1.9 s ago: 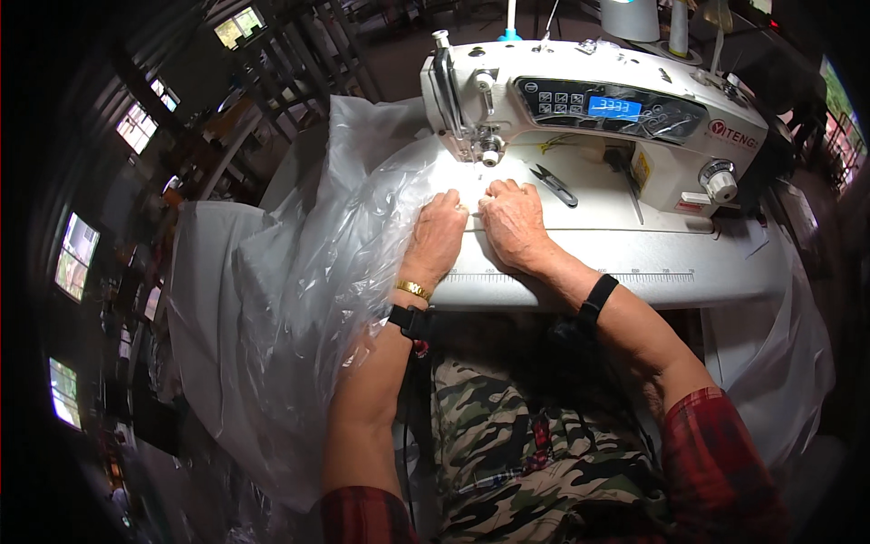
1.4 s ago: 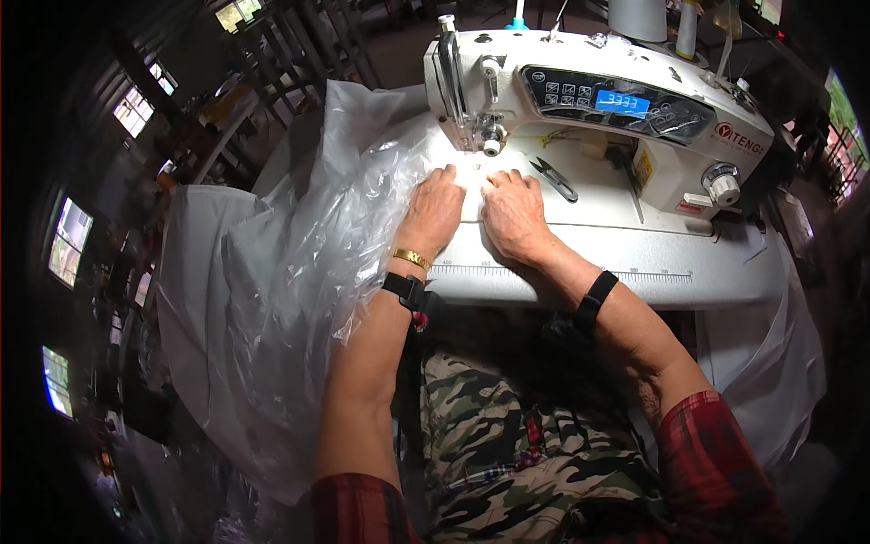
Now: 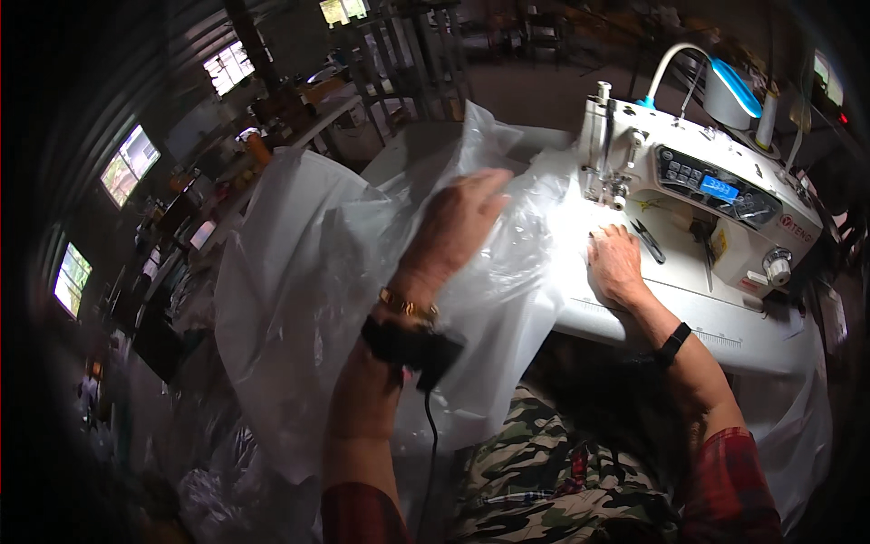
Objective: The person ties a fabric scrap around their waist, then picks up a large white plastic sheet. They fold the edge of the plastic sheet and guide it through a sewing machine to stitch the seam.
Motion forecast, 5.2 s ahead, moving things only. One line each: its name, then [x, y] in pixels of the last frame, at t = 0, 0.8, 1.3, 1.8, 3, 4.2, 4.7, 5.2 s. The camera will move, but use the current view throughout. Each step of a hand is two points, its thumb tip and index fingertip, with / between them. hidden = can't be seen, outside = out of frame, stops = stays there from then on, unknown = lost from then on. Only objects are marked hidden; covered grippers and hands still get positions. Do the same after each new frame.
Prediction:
large translucent white plastic sheet: [374, 292] [399, 297] [403, 323] [415, 339] [438, 341] [422, 356] [415, 363] [420, 349]
left hand: [501, 209]/[501, 175] [320, 320]/[321, 316] [232, 400]/[210, 380] [292, 353]/[275, 328] [574, 380]/[547, 357] [534, 419]/[530, 419] [535, 442]/[547, 420] [528, 452]/[543, 415]
right hand: [591, 252]/[594, 233] [576, 291]/[583, 270] [527, 394]/[508, 404] [565, 408]/[537, 426] [533, 440]/[529, 450] [582, 416]/[572, 407] [595, 265]/[578, 259] [582, 264]/[581, 257]

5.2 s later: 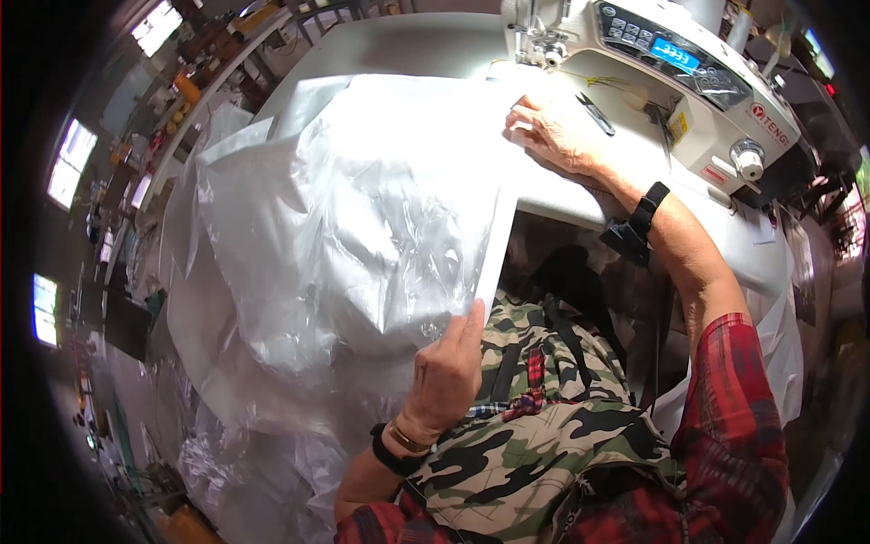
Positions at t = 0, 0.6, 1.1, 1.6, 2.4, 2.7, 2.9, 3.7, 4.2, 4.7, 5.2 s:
large translucent white plastic sheet: [340, 238] [361, 191] [346, 137] [344, 126] [330, 144] [337, 140] [334, 142] [336, 144] [344, 151] [346, 170] [368, 189]
left hand: [472, 347]/[483, 302] [478, 298]/[491, 283] [495, 178]/[493, 183] [494, 126]/[494, 115] [388, 145]/[381, 123] stops
right hand: [520, 136]/[518, 129] [510, 143]/[525, 134] [506, 154]/[515, 132] [518, 137]/[517, 130] [442, 222]/[427, 214] [420, 209]/[403, 207] [434, 247]/[419, 247] [408, 285]/[406, 267] [432, 303]/[421, 328] [482, 325]/[495, 335] [513, 350]/[496, 357]

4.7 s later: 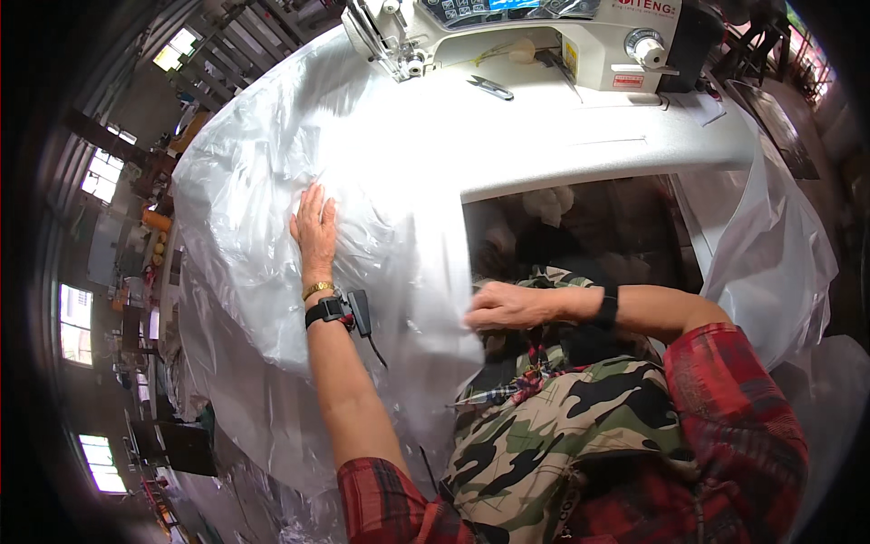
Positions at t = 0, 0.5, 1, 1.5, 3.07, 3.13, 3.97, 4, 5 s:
large translucent white plastic sheet: [306, 238] [317, 247] [312, 267] [312, 269] [317, 181] [321, 182] [293, 223] [294, 225] [287, 249]
left hand: [332, 202]/[320, 186] [416, 248]/[399, 227] [469, 318]/[464, 318] [456, 321]/[456, 329] [439, 348]/[430, 329] [449, 344]/[440, 325] [430, 222]/[429, 229] [428, 215]/[428, 221] [350, 217]/[338, 197]
right hand: [468, 318]/[487, 323] [495, 329]/[487, 341] [484, 339]/[486, 339] [488, 360]/[478, 348] [414, 175]/[421, 149] [415, 174]/[424, 147] [421, 175]/[424, 134] [422, 176]/[425, 136] [432, 177]/[429, 138]

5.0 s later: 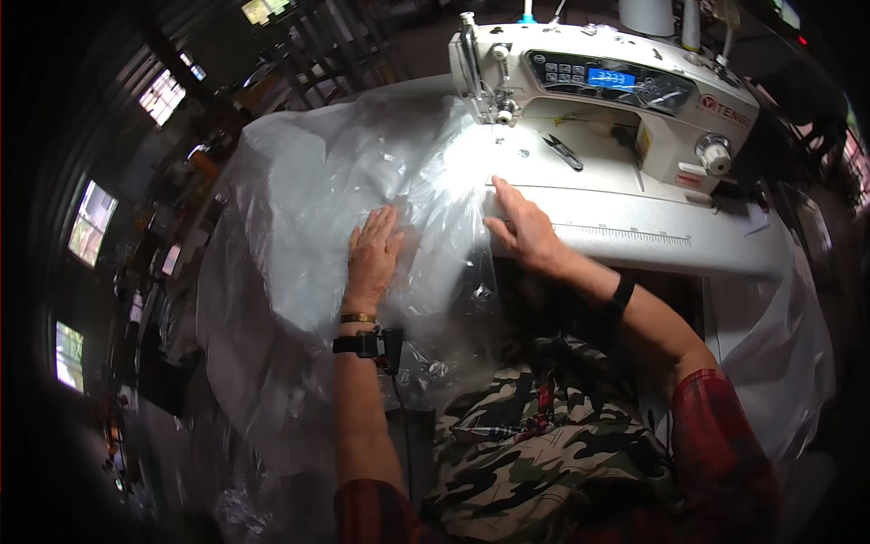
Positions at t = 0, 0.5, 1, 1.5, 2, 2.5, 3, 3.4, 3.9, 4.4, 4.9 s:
large translucent white plastic sheet: [333, 245] [331, 230] [328, 229] [335, 233] [351, 253] [358, 265] [358, 273] [360, 284] [360, 283] [357, 264] [347, 260]
left hand: [400, 234]/[394, 211] [392, 233]/[390, 208] [390, 235]/[392, 208] [392, 233]/[392, 209] [390, 231]/[389, 207] [457, 299]/[460, 283] [471, 335]/[464, 324] [483, 333]/[483, 331] [483, 343]/[480, 342] [449, 352]/[447, 327] [485, 354]/[485, 335]
right hand: [489, 221]/[496, 183] [397, 324]/[398, 313] [423, 270]/[424, 244] [422, 340]/[429, 331] [498, 384]/[491, 378] [451, 349]/[460, 357] [480, 373]/[494, 366] [499, 360]/[503, 362] [482, 408]/[497, 404] [450, 325]/[451, 316] [499, 227]/[508, 222]

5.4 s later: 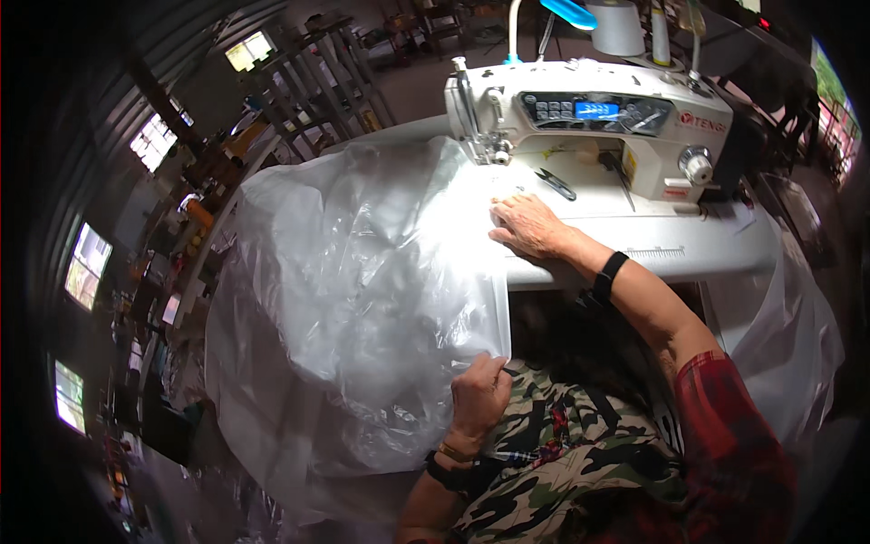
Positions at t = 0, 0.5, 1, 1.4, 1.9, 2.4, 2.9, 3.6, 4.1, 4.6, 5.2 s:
large translucent white plastic sheet: [353, 299] [348, 284] [347, 274] [346, 286] [341, 318] [328, 329] [332, 333] [349, 357] [356, 369] [365, 361] [353, 342]
left hand: [503, 371]/[504, 360] [488, 305]/[491, 298] [485, 238]/[483, 234] [471, 286]/[471, 265] [376, 316]/[355, 284] [371, 305]/[367, 286] [403, 388]/[394, 379] [480, 387]/[472, 369] [459, 324]/[455, 321] [393, 260]/[395, 267] [434, 247]/[434, 256]
right hand: [493, 236]/[500, 220] [490, 244]/[496, 216] [493, 229]/[491, 218] [494, 228]/[491, 209] [473, 274]/[478, 259] [432, 297]/[419, 274] [476, 328]/[476, 317] [522, 393]/[522, 386] [535, 399]/[533, 392] [533, 407]/[530, 402] [503, 452]/[492, 447]

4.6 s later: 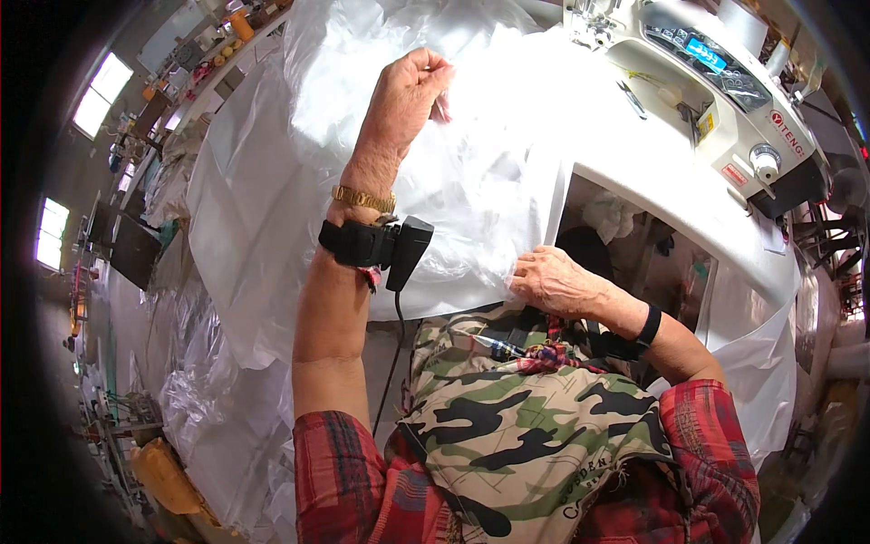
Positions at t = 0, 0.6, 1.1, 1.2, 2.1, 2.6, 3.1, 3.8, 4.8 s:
large translucent white plastic sheet: [374, 170] [369, 147] [351, 151] [349, 149] [357, 138] [377, 122] [376, 117] [372, 153] [342, 186]
left hand: [457, 72]/[455, 81] [511, 72]/[504, 82] [509, 192]/[505, 184] [512, 198]/[510, 190] [511, 200]/[503, 200] [329, 74]/[300, 58] [259, 154]/[263, 155] [259, 258]/[262, 252] [291, 298]/[301, 290]
right hand: [522, 297]/[521, 291] [480, 329]/[470, 318] [524, 265]/[520, 247] [527, 260]/[523, 243] [543, 252]/[531, 238] [549, 221]/[546, 209] [547, 219]/[546, 208] [552, 213]/[551, 204] [554, 201]/[553, 190]

